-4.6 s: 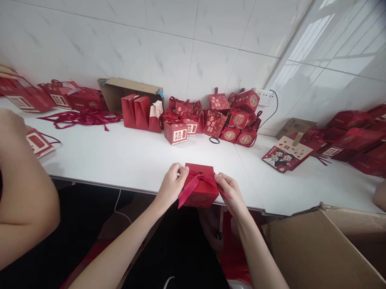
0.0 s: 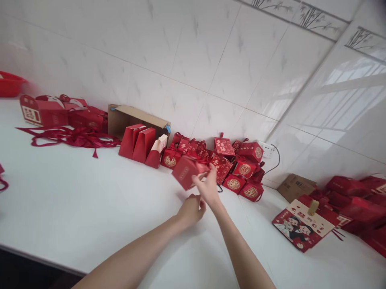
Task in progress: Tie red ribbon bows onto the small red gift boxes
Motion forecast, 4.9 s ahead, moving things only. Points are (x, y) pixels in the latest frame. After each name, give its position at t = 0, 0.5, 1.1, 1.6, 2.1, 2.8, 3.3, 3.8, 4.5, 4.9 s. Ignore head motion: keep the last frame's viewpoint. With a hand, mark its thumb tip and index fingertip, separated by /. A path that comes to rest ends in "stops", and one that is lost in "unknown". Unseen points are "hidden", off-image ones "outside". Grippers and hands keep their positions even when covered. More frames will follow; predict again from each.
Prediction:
red gift box with cream label and ribbon bow: (188, 173) (204, 188) (209, 191) (207, 190) (209, 189) (212, 190) (205, 194) stops
left hand: (203, 206)/(205, 206) (200, 181)/(197, 177) (207, 197)/(200, 185) (202, 186)/(201, 179) (204, 188)/(202, 188) (203, 213)/(201, 217) (206, 186)/(201, 173) (208, 190)/(201, 178) (206, 192)/(206, 191) (206, 190)/(205, 191)
right hand: (193, 176)/(209, 162) (215, 193)/(224, 176) (219, 198)/(223, 177) (204, 205)/(222, 177) (204, 203)/(223, 177) (208, 203)/(225, 176) (204, 209)/(215, 177) (214, 220)/(219, 229) (193, 219)/(195, 230) (196, 231)/(202, 243)

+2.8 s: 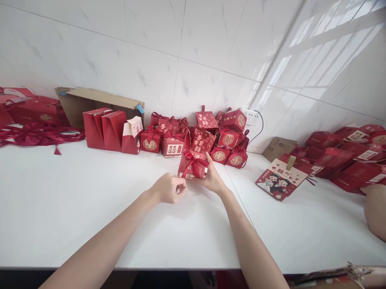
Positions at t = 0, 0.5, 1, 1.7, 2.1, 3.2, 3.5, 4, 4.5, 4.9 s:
red gift box with cream label and ribbon bow: (193, 165) (184, 171) stops
left hand: (184, 189)/(182, 193) (183, 163)/(178, 150) (186, 166)/(178, 156) (185, 169)/(186, 168) (184, 167)/(184, 168) (178, 162)/(178, 161) (177, 161)/(176, 153) (177, 161)/(177, 156) (176, 162)/(176, 160) (185, 168)/(180, 158)
right hand: (190, 178)/(206, 150) (185, 185)/(193, 152) (191, 193)/(199, 200) (173, 197)/(175, 206) (176, 207)/(181, 216) (193, 164)/(198, 171) (195, 165)/(200, 172) (200, 162)/(204, 165) (175, 187)/(180, 195) (173, 190)/(176, 198)

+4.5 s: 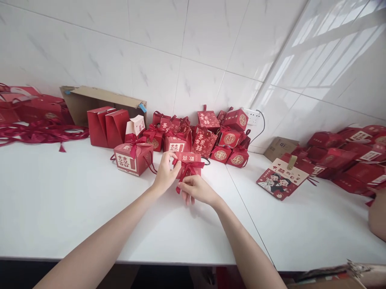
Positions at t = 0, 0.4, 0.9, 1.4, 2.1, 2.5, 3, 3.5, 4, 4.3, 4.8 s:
left hand: (178, 161)/(178, 158) (186, 166)/(182, 157) (186, 166)/(181, 156) (187, 166)/(182, 156) (186, 165)/(181, 156) (188, 166)/(181, 162) (181, 161)/(178, 162) (180, 159)/(178, 162) (181, 160)/(178, 162) (187, 164)/(178, 159) (186, 164)/(178, 160)
right hand: (176, 185)/(181, 193) (175, 188)/(177, 196) (173, 191)/(177, 200) (193, 183)/(195, 196) (199, 191)/(205, 199) (195, 162)/(200, 166) (196, 162)/(202, 167) (201, 160)/(204, 163) (177, 183)/(182, 191) (175, 188)/(182, 194) (173, 193)/(172, 200)

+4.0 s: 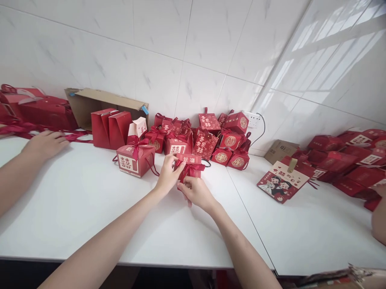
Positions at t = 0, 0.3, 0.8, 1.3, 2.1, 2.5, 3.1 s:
left hand: (183, 162)/(180, 164) (189, 166)/(180, 161) (188, 167)/(180, 162) (187, 168)/(181, 160) (186, 167)/(185, 163) (188, 172)/(193, 174) (180, 160)/(179, 162)
right hand: (178, 185)/(184, 193) (177, 190)/(184, 196) (175, 195)/(174, 202) (200, 164)/(202, 167) (188, 182)/(203, 154) (189, 178)/(208, 152) (190, 178)/(208, 152)

